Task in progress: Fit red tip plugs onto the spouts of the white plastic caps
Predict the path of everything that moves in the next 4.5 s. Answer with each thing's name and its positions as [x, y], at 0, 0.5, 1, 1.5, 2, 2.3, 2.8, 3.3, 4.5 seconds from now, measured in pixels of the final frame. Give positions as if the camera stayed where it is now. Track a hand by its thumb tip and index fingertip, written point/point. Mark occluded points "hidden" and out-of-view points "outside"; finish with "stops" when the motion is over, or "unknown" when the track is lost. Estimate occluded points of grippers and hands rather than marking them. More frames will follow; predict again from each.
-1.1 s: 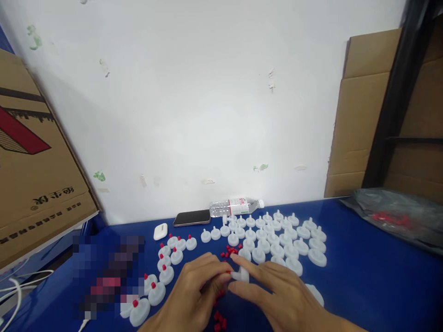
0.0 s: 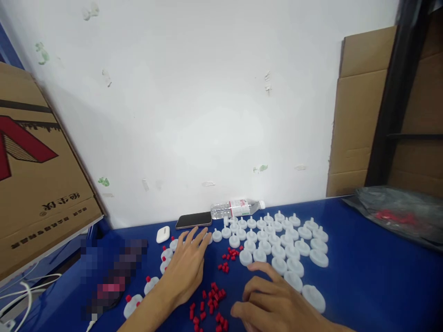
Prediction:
white plastic spout cap: [208, 238] [214, 252] [240, 284] [239, 288] [238, 290] [238, 291] [242, 287] [241, 284] [242, 292]
left hand: [197, 253]/[213, 235] [211, 244]/[215, 242] [223, 257]/[227, 255] [218, 264]/[224, 268] [209, 262]/[213, 268] [215, 256]/[222, 255] [233, 266]/[234, 274] [237, 276]/[237, 279] [227, 280]/[228, 295]
right hand: [244, 305]/[235, 315] [248, 296]/[236, 303] [237, 300]/[231, 295] [239, 299]/[236, 302] [239, 300]/[236, 304] [238, 303]/[235, 306] [243, 293]/[236, 295] [243, 296]/[236, 298] [241, 296]/[247, 302]

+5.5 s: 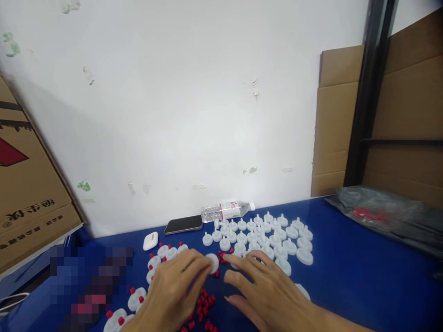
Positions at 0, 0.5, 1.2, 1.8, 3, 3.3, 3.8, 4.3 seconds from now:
white plastic spout cap: [212, 263] [199, 267] [197, 266] stops
white plastic spout cap: [237, 255] [234, 262] [234, 277] [234, 285] [232, 282] [232, 288] [232, 282] hidden
left hand: [206, 267]/[214, 266] [193, 258]/[203, 254] [211, 273]/[215, 279] [213, 265]/[220, 269] [217, 276]/[226, 284] [214, 286]/[227, 295] [214, 274]/[223, 279] [180, 259]/[178, 273]
right hand: [229, 294]/[225, 282] [231, 289]/[228, 262] [233, 296]/[228, 288] [236, 296]/[228, 291] [242, 291]/[240, 300] [243, 296]/[245, 311] [243, 284]/[239, 299] [241, 288]/[238, 296]

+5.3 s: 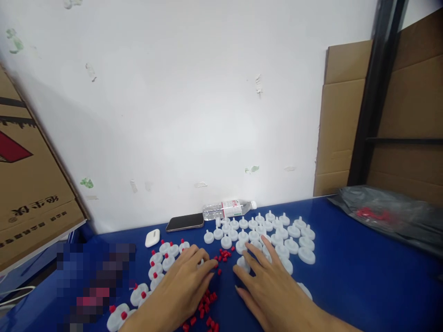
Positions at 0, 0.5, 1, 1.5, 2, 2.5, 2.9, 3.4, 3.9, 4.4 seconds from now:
white plastic spout cap: [243, 264] [246, 273] [242, 279] [237, 286] [236, 287] [238, 284] [235, 286] [236, 283] [233, 277] [233, 283]
left hand: [208, 271]/[218, 271] [213, 277]/[222, 277] [211, 274]/[217, 274] [219, 276]/[228, 267] [212, 278]/[236, 278] [210, 279]/[231, 279] [214, 280]/[232, 284] [224, 289]/[234, 281] [220, 282]/[230, 283] [241, 297]/[237, 296]
right hand: [235, 287]/[235, 271] [248, 293]/[236, 278] [245, 286]/[237, 288] [235, 295]/[229, 294] [233, 298]/[229, 296] [239, 296]/[233, 294] [238, 290]/[234, 289] [234, 286]/[237, 293] [233, 297]/[225, 283] [234, 294]/[222, 270]

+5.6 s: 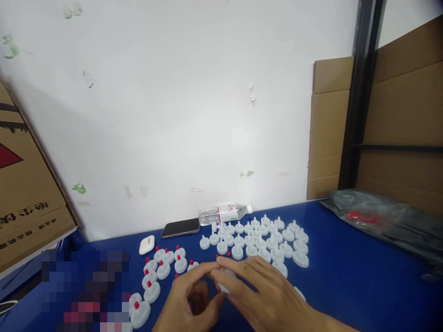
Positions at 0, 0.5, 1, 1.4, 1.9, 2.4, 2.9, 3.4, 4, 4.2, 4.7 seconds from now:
white plastic spout cap: [226, 281] [226, 276] [203, 268] [200, 273] [197, 272] stops
white plastic spout cap: [237, 252] [237, 252] [237, 252] [237, 252] [235, 254] [237, 273] [237, 291] [236, 292] [237, 293] [235, 295] [232, 296]
left hand: [223, 294]/[223, 268] [216, 279]/[222, 269] [192, 265]/[206, 267] [192, 266]/[207, 267] [189, 267]/[204, 268] [199, 270]/[214, 267] [203, 273]/[216, 269] [205, 277]/[217, 276] [213, 281]/[218, 285] [213, 281]/[220, 285] [217, 280]/[231, 281]
right hand: [237, 289]/[216, 274] [237, 280]/[221, 266] [245, 273]/[239, 261] [234, 277]/[230, 253] [231, 280]/[228, 259] [232, 291]/[230, 280] [228, 300]/[232, 299] [227, 302]/[231, 299] [226, 305]/[231, 301] [223, 309]/[229, 304] [222, 305]/[223, 301]

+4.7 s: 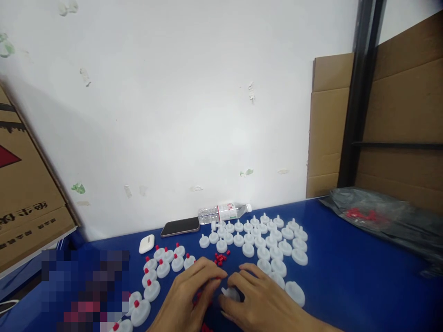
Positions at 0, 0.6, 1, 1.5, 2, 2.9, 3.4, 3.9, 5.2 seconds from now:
white plastic spout cap: [232, 294] [233, 286] [231, 286] [232, 289] [228, 280] [226, 287] [211, 269] [201, 258] [200, 258]
red tip plug: hidden [224, 285] [222, 283] [219, 279] [215, 276] hidden hidden hidden hidden
left hand: [216, 279]/[230, 279] [222, 284]/[230, 287] [221, 280]/[228, 285] [221, 283]/[228, 285] [217, 279]/[224, 273] [216, 290]/[223, 296] [196, 253]/[204, 247] [200, 257]/[206, 254] [191, 254]/[203, 253]
right hand: [222, 303]/[222, 299] [231, 295]/[226, 298] [237, 295]/[222, 286] [231, 297]/[221, 287] [232, 285]/[221, 277] [239, 304]/[225, 301] [231, 297]/[219, 297] [223, 316]/[221, 317] [228, 299]/[222, 289]

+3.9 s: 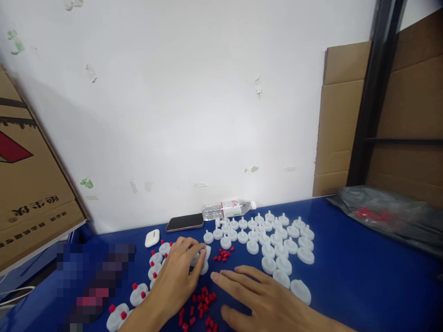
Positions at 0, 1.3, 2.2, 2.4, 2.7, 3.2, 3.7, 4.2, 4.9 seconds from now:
white plastic spout cap: [208, 237] [208, 237] [208, 237] [207, 239] [201, 245] [199, 251] [195, 253] [188, 256] [198, 269]
left hand: [205, 252]/[210, 250] [195, 249]/[207, 248] [205, 250]/[213, 233] [204, 252]/[213, 237] [199, 245]/[209, 236] [196, 243]/[205, 241] [186, 241]/[201, 239] [195, 253]/[205, 257] [202, 262]/[221, 261]
right hand: [227, 311]/[226, 311] [232, 294]/[226, 284] [236, 301]/[228, 299] [235, 299]/[228, 298] [239, 296]/[237, 302] [238, 297]/[233, 304] [237, 294]/[235, 304] [242, 294]/[234, 306] [238, 282]/[223, 270]

